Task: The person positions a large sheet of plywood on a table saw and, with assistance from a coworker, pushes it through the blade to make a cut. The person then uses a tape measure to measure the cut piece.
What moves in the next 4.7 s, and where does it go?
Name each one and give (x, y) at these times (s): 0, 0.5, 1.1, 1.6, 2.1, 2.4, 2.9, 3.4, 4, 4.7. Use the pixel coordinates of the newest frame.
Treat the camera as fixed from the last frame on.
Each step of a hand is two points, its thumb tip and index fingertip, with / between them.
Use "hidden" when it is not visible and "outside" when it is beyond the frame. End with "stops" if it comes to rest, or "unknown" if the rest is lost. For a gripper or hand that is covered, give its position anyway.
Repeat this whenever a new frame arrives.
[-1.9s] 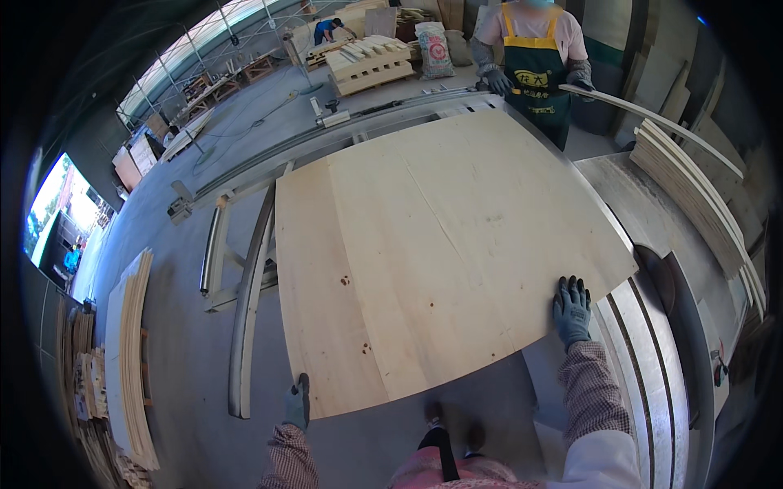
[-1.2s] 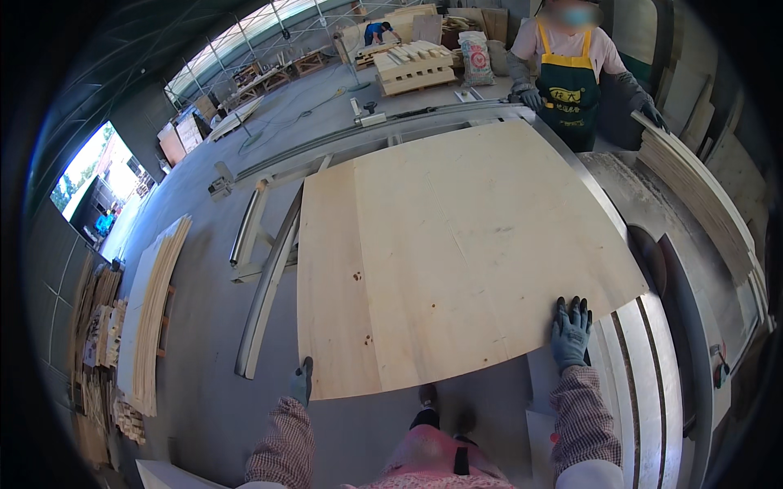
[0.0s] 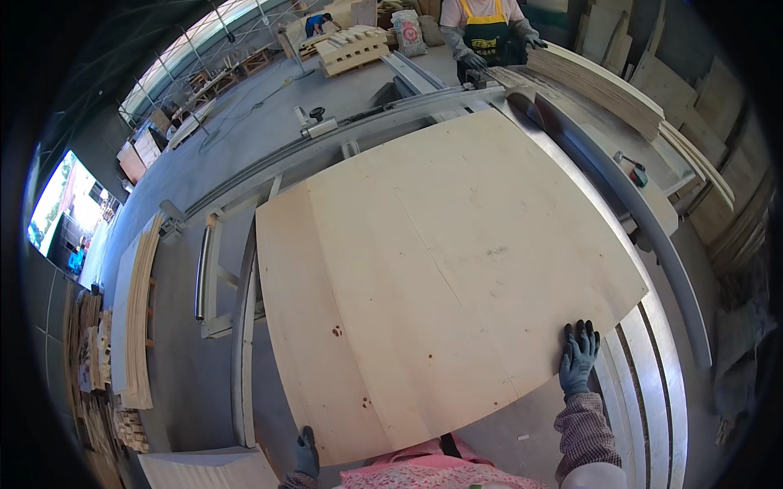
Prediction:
large plywood sheet: (434, 271) (439, 261) (445, 237) (454, 232) (459, 229) (459, 230) (461, 224) (461, 220) (465, 228) (468, 223)
left hand: (308, 428)/(315, 428) (299, 413)/(308, 417) (298, 383)/(311, 392) (333, 388)/(337, 402) (349, 389)/(349, 391) (354, 391)/(353, 391) (356, 383)/(351, 382) (355, 374)/(353, 373) (353, 367)/(353, 364) (346, 366)/(346, 366)
right hand: (569, 346)/(570, 326) (569, 348)/(571, 330) (582, 334)/(585, 311) (604, 314)/(607, 290) (610, 314)/(617, 295) (595, 314)/(605, 295) (589, 301)/(601, 283) (582, 291)/(594, 276) (581, 288)/(593, 274) (576, 291)/(588, 276)

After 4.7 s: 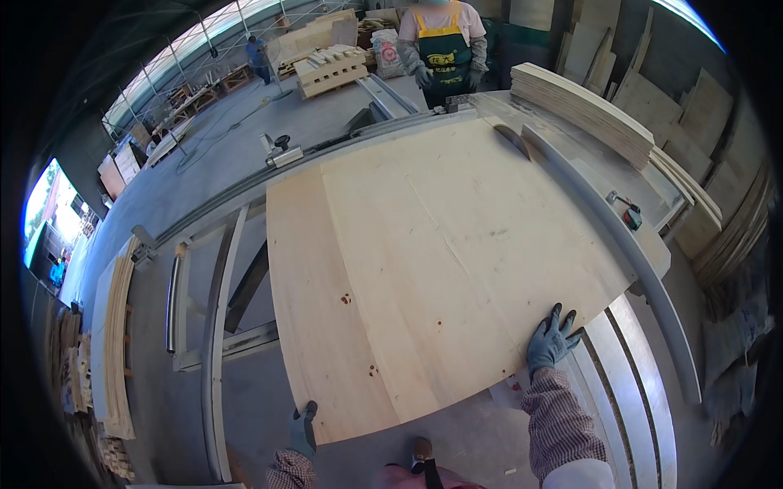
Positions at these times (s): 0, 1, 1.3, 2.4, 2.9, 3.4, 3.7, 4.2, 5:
large plywood sheet: (431, 259) (428, 268) (429, 278) (418, 287) (400, 307) (401, 296) (422, 291) (446, 272) (425, 263)
green and orange tape measure: (631, 219) (631, 219) (631, 219) (631, 219) (631, 219) (631, 219) (631, 219) (631, 219) (577, 172)
left hand: (311, 403)/(312, 402) (309, 402)/(310, 399) (306, 400)/(307, 398) (300, 418)/(301, 416) (302, 429)/(305, 424) (306, 433)/(303, 425) (330, 418)/(301, 392) (375, 364)/(355, 337) (380, 384)/(357, 351)
right hand: (546, 322)/(558, 307) (542, 324)/(557, 310) (543, 324)/(556, 311) (529, 345)/(545, 331) (531, 357)/(545, 341) (531, 354)/(544, 338) (533, 368)/(549, 350) (518, 385)/(530, 363) (581, 177)/(600, 171)

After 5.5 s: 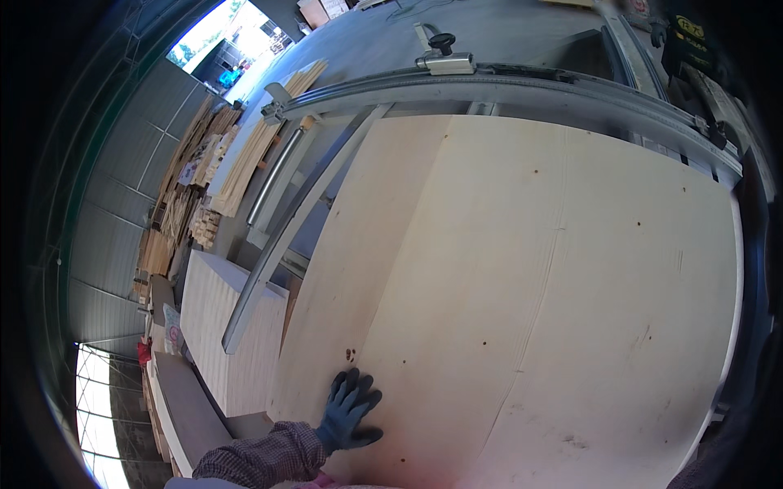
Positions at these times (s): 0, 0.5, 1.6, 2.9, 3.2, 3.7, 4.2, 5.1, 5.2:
large plywood sheet: (520, 300) (487, 330) (468, 414) (476, 368) (491, 361) (510, 360) (516, 361) (525, 352) (527, 351)
green and orange tape measure: hidden hidden outside (251, 378) (239, 375) (238, 373) (242, 373) stops
left hand: (382, 432)/(379, 395) (389, 428)/(385, 390) (351, 465)/(374, 451) (286, 364)/(289, 352) (279, 365)/(282, 355) (287, 364)/(289, 355) stops

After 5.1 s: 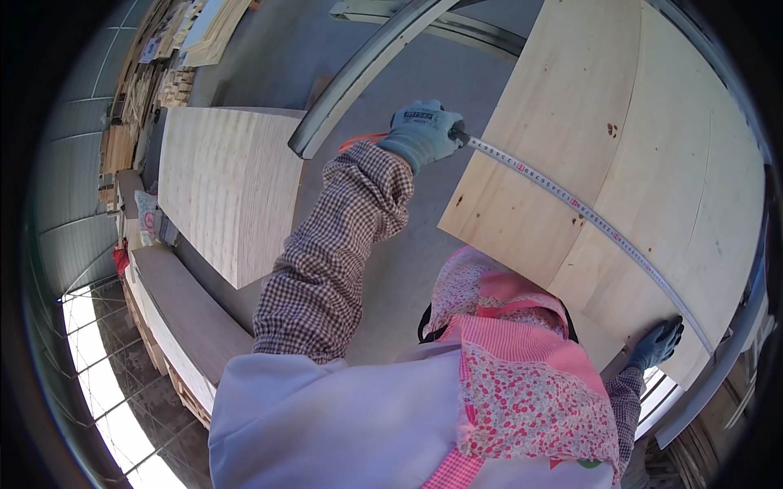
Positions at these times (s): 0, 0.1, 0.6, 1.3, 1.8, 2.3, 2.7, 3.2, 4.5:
large plywood sheet: (636, 177) (637, 177) (636, 178) (658, 173) (658, 173) (658, 173) (635, 160) (641, 165) (618, 192)
green and orange tape measure: (454, 133) (454, 133) (455, 135) (565, 251) (642, 303) hidden (756, 346) hidden hidden
left hand: (461, 140)/(455, 130) (461, 139)/(455, 130) (457, 141)/(452, 130) (531, 222)/(542, 172) (617, 244)/(606, 211) (713, 280)/(702, 261) (540, 208)/(522, 176) (434, 160)/(403, 142) (427, 210)/(421, 207)
right hand: (665, 323)/(680, 318) (665, 323)/(680, 318) (662, 322)/(678, 317) (656, 313)/(654, 304) (626, 314)/(630, 281) (716, 328)/(732, 329) (753, 321)/(751, 334) (692, 334)/(711, 333) unknown

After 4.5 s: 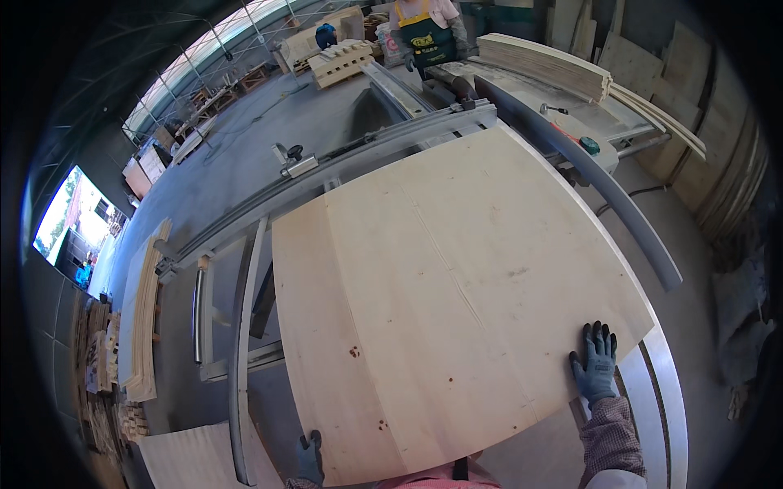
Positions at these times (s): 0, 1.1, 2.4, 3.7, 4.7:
large plywood sheet: (440, 293) (467, 268) (450, 239) (424, 189) (401, 158)
left hand: (314, 433)/(315, 434) (351, 403)/(347, 401) (330, 356)/(331, 355) (314, 280)/(317, 285) (298, 218)/(302, 225)

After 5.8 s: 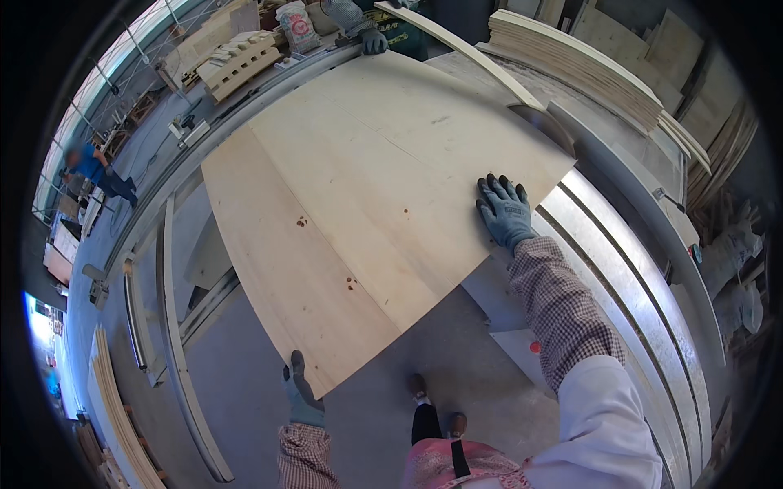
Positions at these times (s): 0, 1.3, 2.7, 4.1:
large plywood sheet: (373, 183) (370, 228) (498, 381) (555, 400)
left hand: (295, 352)/(298, 347) (322, 413)/(320, 406) outside outside
right hand: (482, 204)/(485, 180) (506, 274)/(513, 244) (609, 413)/(619, 389) (612, 428)/(621, 411)

